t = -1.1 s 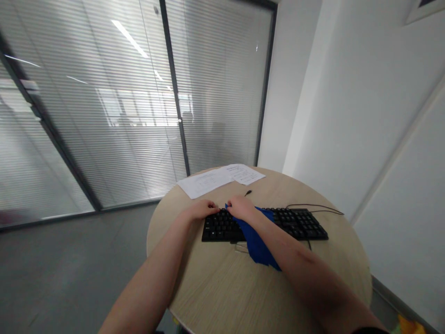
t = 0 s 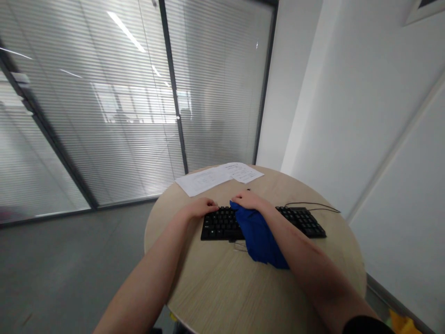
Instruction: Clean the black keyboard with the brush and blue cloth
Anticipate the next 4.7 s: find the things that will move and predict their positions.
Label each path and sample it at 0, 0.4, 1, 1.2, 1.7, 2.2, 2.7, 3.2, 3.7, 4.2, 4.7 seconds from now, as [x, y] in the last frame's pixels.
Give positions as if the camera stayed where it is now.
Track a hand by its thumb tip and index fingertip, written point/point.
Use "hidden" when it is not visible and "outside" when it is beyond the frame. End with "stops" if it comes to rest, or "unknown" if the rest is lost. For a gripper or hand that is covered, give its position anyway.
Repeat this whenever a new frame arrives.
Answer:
right hand: [232, 200]/[236, 208] [236, 206]/[233, 208] [232, 209]/[234, 210] stops

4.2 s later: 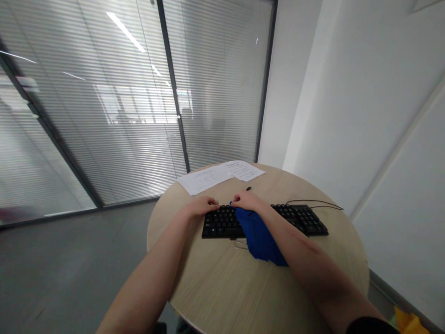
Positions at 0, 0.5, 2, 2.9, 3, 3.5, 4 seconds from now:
blue cloth: [260, 238] [261, 237] [260, 237] [260, 237] [260, 236] [265, 234] [276, 229]
right hand: [232, 205]/[233, 206] [232, 204]/[235, 208] [232, 205]/[234, 206] [232, 206]/[234, 207] [233, 204]/[235, 206] [262, 195]/[261, 195] [258, 175]/[260, 176]

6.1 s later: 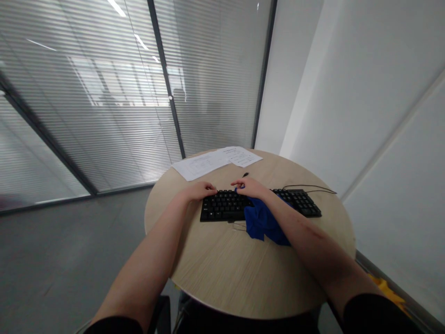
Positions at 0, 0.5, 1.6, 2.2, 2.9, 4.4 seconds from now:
right hand: [238, 191]/[231, 186] [238, 190]/[231, 186] [243, 185]/[239, 183] [242, 192]/[241, 192] stops

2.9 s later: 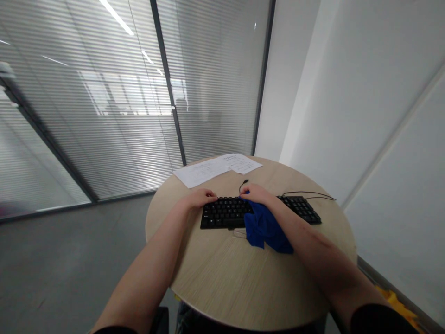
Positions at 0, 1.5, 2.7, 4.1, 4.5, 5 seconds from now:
right hand: [242, 197]/[241, 198] [244, 199]/[242, 199] [249, 197]/[246, 198] [248, 197]/[247, 198] [248, 189]/[248, 189] [254, 196]/[252, 196]

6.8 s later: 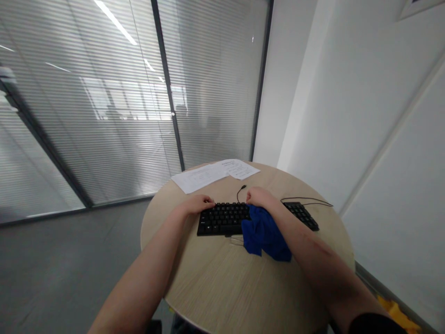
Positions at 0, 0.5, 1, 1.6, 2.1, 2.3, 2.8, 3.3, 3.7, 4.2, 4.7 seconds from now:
blue cloth: [264, 234] [265, 234] [265, 233] [265, 233] [263, 234] [263, 234] [269, 231] [302, 222] [284, 241] stops
right hand: [250, 204]/[249, 204] [250, 203]/[248, 204] [249, 203]/[248, 203] [249, 203]/[249, 204] [250, 203]/[248, 203] [249, 201]/[248, 201] [262, 200]/[262, 201] [333, 152]/[323, 157] [254, 198]/[254, 199] [256, 203]/[251, 199] [256, 202]/[251, 198]

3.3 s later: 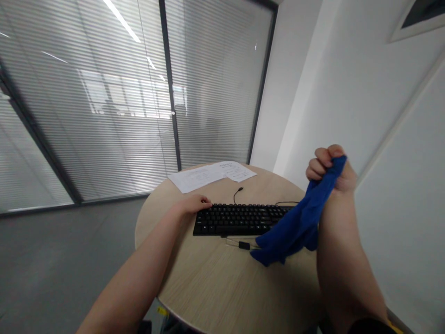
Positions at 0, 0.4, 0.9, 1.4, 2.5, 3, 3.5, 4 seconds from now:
blue cloth: [298, 224] [278, 243] stops
right hand: [328, 158]/[319, 163] [251, 200]/[251, 201] [252, 205]/[248, 201] [252, 205]/[248, 200] [250, 203]/[248, 199] [256, 205]/[249, 200] stops

